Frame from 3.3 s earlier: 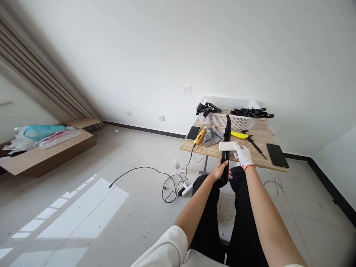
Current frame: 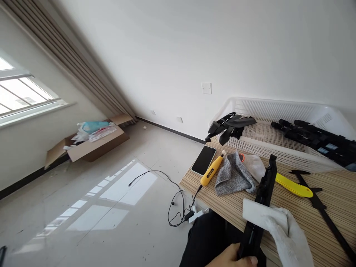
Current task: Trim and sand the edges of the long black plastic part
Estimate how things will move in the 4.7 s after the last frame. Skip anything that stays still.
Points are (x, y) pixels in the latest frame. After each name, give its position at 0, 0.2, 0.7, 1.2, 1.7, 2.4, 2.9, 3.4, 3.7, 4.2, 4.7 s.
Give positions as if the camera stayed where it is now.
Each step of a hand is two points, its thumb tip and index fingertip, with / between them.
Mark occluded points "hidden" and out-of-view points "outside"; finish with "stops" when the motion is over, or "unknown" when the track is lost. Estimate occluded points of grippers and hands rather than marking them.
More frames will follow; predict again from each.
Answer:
long black plastic part: (255, 228) (253, 234) (251, 236) (256, 223) (252, 217) (256, 202) (256, 200) (255, 197) (255, 201) (255, 195) (254, 192)
white sanding block: (264, 215) (263, 218) (262, 221) (268, 210) (263, 204) (260, 186) (258, 183) (252, 176) (256, 177) (257, 179) (250, 174)
left hand: (255, 262)/(252, 261) (256, 261)/(252, 254) outside/(243, 264) (254, 235)/(253, 228) (259, 215)/(256, 206) (260, 196)/(259, 200) (261, 196)/(261, 195) (259, 191)/(260, 188) (259, 191)/(257, 192) (260, 192)/(257, 191) (257, 185)/(258, 186)
right hand: (265, 211)/(268, 208) (267, 214)/(269, 210) (266, 221)/(267, 217) (273, 211)/(273, 216) (271, 204)/(266, 204) (269, 185)/(267, 187) (260, 178)/(262, 177) (256, 173)/(258, 164) (265, 175)/(260, 180) (267, 177)/(273, 177) (253, 175)/(256, 165)

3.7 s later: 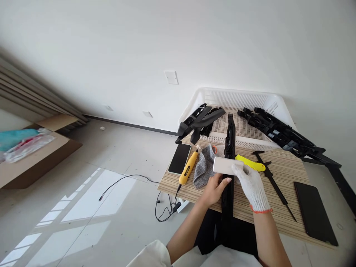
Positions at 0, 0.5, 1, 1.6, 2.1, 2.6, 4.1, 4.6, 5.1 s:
long black plastic part: (228, 185) (228, 180) (226, 180) (225, 178) (224, 181) (225, 176) (221, 178) (222, 180) (223, 182)
white sanding block: (228, 166) (229, 167) (222, 165) (226, 163) (226, 168) (235, 164) hidden (226, 164) (226, 167)
left hand: (230, 178)/(229, 177) (231, 178)/(229, 176) (227, 175)/(230, 173) (223, 173)/(224, 171) (221, 177)/(224, 177) (226, 172)/(227, 171) (223, 174)/(224, 174) (224, 177)/(224, 179) (225, 181)/(225, 179)
right hand: (233, 164)/(231, 167) (235, 165)/(240, 162) (224, 166)/(226, 156) (229, 175)/(227, 167) (231, 176)/(229, 168) (239, 165)/(234, 162) unknown

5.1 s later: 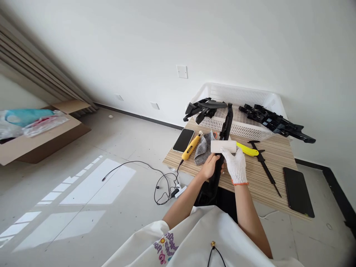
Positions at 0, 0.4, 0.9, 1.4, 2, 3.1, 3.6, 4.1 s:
white sanding block: (223, 147) (223, 147) (222, 147) (222, 147) (222, 147) (233, 145) (229, 149) (225, 155)
right hand: (223, 147)/(227, 148) (223, 148)/(227, 147) (223, 149)/(226, 146) (222, 148)/(227, 147) (222, 149)/(226, 146) (236, 145)/(238, 144) unknown

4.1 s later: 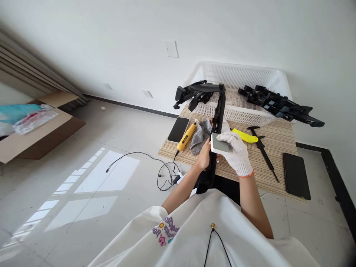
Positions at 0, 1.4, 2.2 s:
long black plastic part: (214, 141) (216, 147) (222, 147)
white sanding block: (221, 144) (226, 144) (236, 118)
left hand: (215, 140)/(217, 143) (216, 142)/(217, 147) (223, 139)/(223, 143)
right hand: (216, 146)/(217, 139) (228, 138)/(227, 137) (239, 113)/(240, 103)

